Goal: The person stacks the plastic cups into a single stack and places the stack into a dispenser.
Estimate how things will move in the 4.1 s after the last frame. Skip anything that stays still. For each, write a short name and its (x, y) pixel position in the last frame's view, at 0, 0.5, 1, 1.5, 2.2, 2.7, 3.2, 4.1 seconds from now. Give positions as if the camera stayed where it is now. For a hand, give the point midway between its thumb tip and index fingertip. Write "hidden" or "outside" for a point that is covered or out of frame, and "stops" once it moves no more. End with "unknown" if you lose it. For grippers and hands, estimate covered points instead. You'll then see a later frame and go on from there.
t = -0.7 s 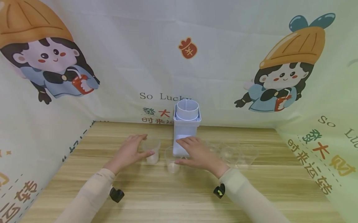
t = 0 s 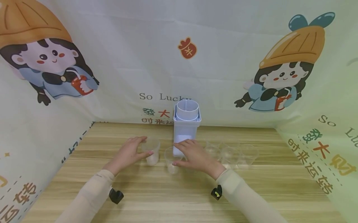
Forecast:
clear plastic cup: (151, 152) (152, 153) (153, 154) (156, 155) (163, 159) stops
clear plastic cup: (173, 160) (174, 156) (175, 149) (172, 137) (166, 139) (165, 147) (164, 154) hidden
right hand: (169, 150) (171, 144) (172, 137) (170, 129) (165, 131) (163, 138) (162, 146) (180, 142)

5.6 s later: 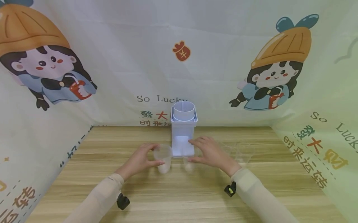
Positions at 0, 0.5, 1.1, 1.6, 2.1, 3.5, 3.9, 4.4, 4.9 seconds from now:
clear plastic cup: (190, 159) (185, 150) (179, 137) (165, 136) (163, 144) (163, 153) (163, 153) hidden hidden
right hand: (184, 148) (180, 141) (175, 129) (163, 129) (159, 134) (159, 147) (162, 146) (186, 141) (202, 144)

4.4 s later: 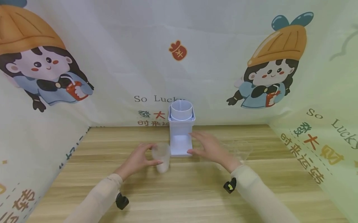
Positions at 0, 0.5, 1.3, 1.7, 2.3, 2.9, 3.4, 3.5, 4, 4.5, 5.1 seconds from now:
clear plastic cup: (207, 158) (207, 158) (206, 156) (204, 154) (192, 152) (184, 148) (181, 144) (181, 143) (177, 135) (168, 135) (162, 137)
right hand: (184, 140) (200, 143) (199, 146) (198, 144) (187, 142) (180, 139) (178, 135) (178, 134) (174, 128) (166, 127) (160, 130)

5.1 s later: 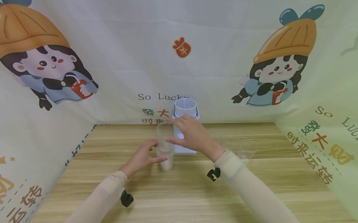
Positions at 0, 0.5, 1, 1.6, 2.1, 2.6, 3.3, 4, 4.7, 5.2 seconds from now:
clear plastic cup: (166, 136) (165, 140) (165, 142) (164, 148) (165, 151) (165, 151) (165, 151) hidden hidden hidden
right hand: (164, 128) (163, 131) (162, 134) (161, 139) (162, 142) (162, 142) (163, 143) (179, 138) (218, 131) (235, 137)

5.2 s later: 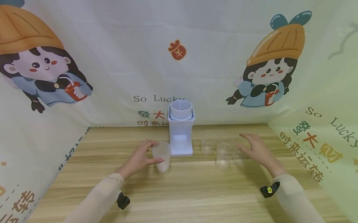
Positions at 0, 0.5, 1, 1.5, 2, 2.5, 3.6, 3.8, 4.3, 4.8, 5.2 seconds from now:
clear plastic cup: (240, 151) (240, 151) (240, 150) (242, 147) (244, 143) (245, 137) (239, 132) (235, 132) (224, 132) (214, 132) (206, 134)
right hand: (230, 137) (231, 141) (233, 141) (234, 138) (236, 134) (236, 129) (231, 123) (226, 122) (217, 122) (206, 122) (198, 124)

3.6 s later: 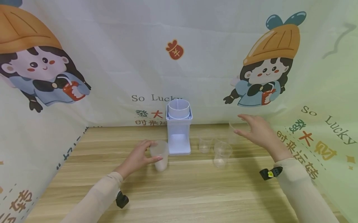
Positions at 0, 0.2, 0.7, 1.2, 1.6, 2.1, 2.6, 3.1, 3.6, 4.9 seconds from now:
clear plastic cup: (236, 131) (232, 130) (221, 130) (212, 131) (203, 132) (192, 135) (184, 135) (178, 135) (173, 132) (160, 136)
right hand: (228, 122) (224, 121) (214, 121) (204, 121) (196, 123) (187, 127) (181, 128) (176, 127) (170, 125) (155, 129)

